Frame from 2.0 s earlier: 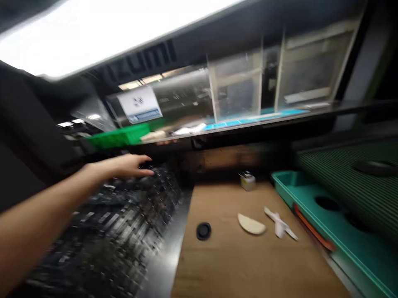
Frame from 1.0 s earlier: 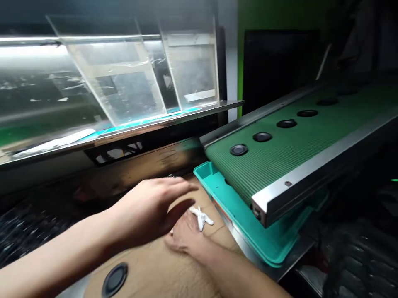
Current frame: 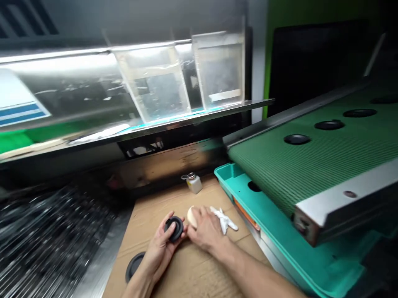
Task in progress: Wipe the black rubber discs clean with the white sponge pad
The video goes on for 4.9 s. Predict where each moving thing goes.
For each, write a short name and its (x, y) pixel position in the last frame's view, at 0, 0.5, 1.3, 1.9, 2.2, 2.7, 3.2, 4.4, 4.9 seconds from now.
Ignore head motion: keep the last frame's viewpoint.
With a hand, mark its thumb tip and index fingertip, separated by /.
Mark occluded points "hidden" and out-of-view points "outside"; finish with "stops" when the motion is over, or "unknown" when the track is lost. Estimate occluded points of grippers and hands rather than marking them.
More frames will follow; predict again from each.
white half-round sponge pad: (193, 217) (165, 240) (194, 214) (176, 232) (176, 242) (180, 236) (179, 224) (190, 216) (191, 216)
left hand: (179, 223)/(175, 213) (164, 222)/(173, 217) (165, 222)/(175, 219) (167, 222)/(176, 217) (169, 224)/(177, 218) (172, 224)/(180, 220) (171, 223)/(178, 218) (165, 224)/(173, 218) (163, 227)/(174, 217)
right hand: (190, 225)/(192, 211) (169, 246)/(168, 226) (195, 219)/(196, 203) (180, 231)/(179, 219) (178, 239)/(177, 234) (181, 231)/(181, 231) (180, 226)/(183, 218) (191, 214)/(193, 206) (192, 212)/(194, 206)

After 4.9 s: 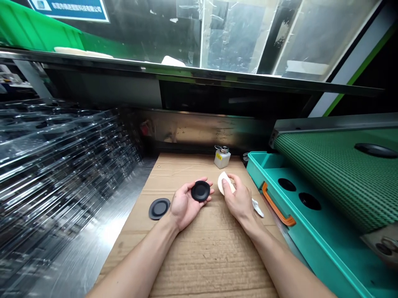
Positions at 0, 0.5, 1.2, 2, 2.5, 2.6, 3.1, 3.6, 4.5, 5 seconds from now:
black rubber disc: (200, 191) (203, 191) (198, 190) (207, 192) (208, 195) (207, 195) (209, 196) (208, 196) (207, 194) (206, 192)
white half-round sponge pad: (225, 184) (207, 189) (219, 185) (223, 188) (222, 189) (221, 188) (222, 189) (221, 189) (226, 196) (226, 196)
twisted white cloth: (256, 207) (256, 207) (256, 207) (256, 207) (256, 207) (256, 207) (256, 207) (256, 207) (247, 199) (238, 190)
left hand: (195, 183)/(205, 178) (202, 183)/(209, 179) (195, 180)/(203, 179) (215, 201)/(200, 171) (219, 206)/(202, 171) (219, 206)/(202, 171) (218, 205)/(202, 171) (219, 205)/(202, 171) (214, 200)/(201, 170) (214, 199)/(201, 170)
right hand: (225, 181)/(226, 176) (209, 194)/(204, 189) (221, 183)/(218, 177) (222, 186)/(221, 183) (222, 187)/(221, 183) (222, 187)/(221, 183) (222, 187)/(221, 183) (222, 187)/(221, 183) (243, 194)/(245, 190) (235, 188)/(236, 187)

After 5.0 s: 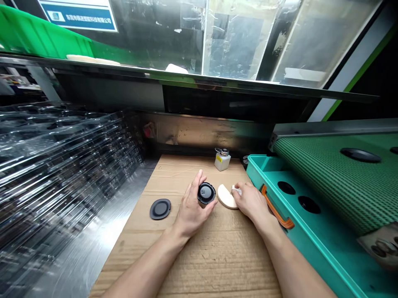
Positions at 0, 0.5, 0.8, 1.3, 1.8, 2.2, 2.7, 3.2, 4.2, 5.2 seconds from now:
twisted white cloth: (237, 191) (236, 186) (232, 183) (208, 189) (206, 184) (206, 189) (201, 195) (197, 198) (213, 193) hidden
left hand: (214, 201)/(201, 171) (215, 202)/(203, 172) (212, 193)/(199, 172) (199, 184)/(210, 185) (199, 186)/(207, 186) (197, 186)/(207, 186) (197, 186)/(206, 186) (194, 186)/(204, 184) (194, 185)/(201, 184) (216, 203)/(199, 172)
right hand: (235, 190)/(235, 189) (237, 187)/(238, 191) (233, 183)/(233, 185) (209, 192)/(207, 196) (205, 192)/(204, 196) (205, 198)/(202, 198) (203, 201)/(202, 205) (203, 201)/(201, 205) (213, 192)/(212, 197) (236, 185)/(234, 186)

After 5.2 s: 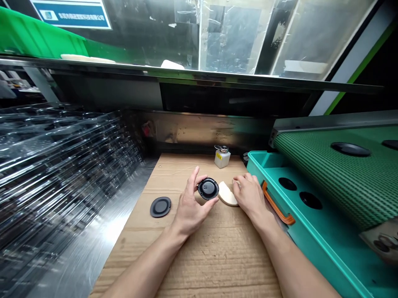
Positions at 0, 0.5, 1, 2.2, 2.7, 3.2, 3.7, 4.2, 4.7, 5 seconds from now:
black rubber disc: (208, 189) (195, 187) (201, 186) (203, 192) (206, 194) (203, 191) (205, 191) (207, 193) (216, 194) (208, 186)
white half-round sponge pad: (227, 195) (221, 185) (203, 196) (207, 200) (212, 190) (212, 186) (224, 182) (224, 187) (222, 186) (222, 183)
left hand: (216, 200)/(198, 170) (192, 180)/(199, 179) (196, 181)/(208, 182) (201, 184)/(208, 185) (203, 185)/(210, 186) (199, 183)/(207, 182) (201, 184)/(212, 186) (205, 186)/(211, 183) (224, 209)/(211, 174) (215, 197)/(208, 175)
right hand: (236, 182)/(234, 184) (220, 194)/(219, 184) (204, 204)/(200, 189) (212, 190)/(214, 188) (212, 184)/(216, 185) (211, 187)/(213, 186) (228, 178)/(228, 177) (226, 181)/(228, 182) (223, 183)/(225, 185) (225, 178)/(223, 179)

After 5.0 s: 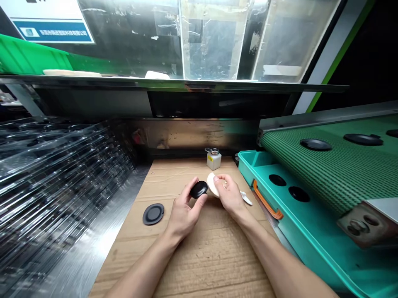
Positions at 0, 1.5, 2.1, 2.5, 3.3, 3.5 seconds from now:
black rubber disc: (199, 190) (195, 190) (191, 186) (189, 213) (152, 218) (154, 217)
white half-round sponge pad: (214, 185) (211, 186) (211, 200) stops
left hand: (206, 199)/(199, 178) (187, 183)/(200, 185) (197, 190)/(186, 173) (201, 228)/(184, 193) (161, 212)/(157, 203) (162, 211)/(155, 207)
right hand: (216, 180)/(215, 181) (212, 184)/(212, 180) (210, 194)/(208, 194) stops

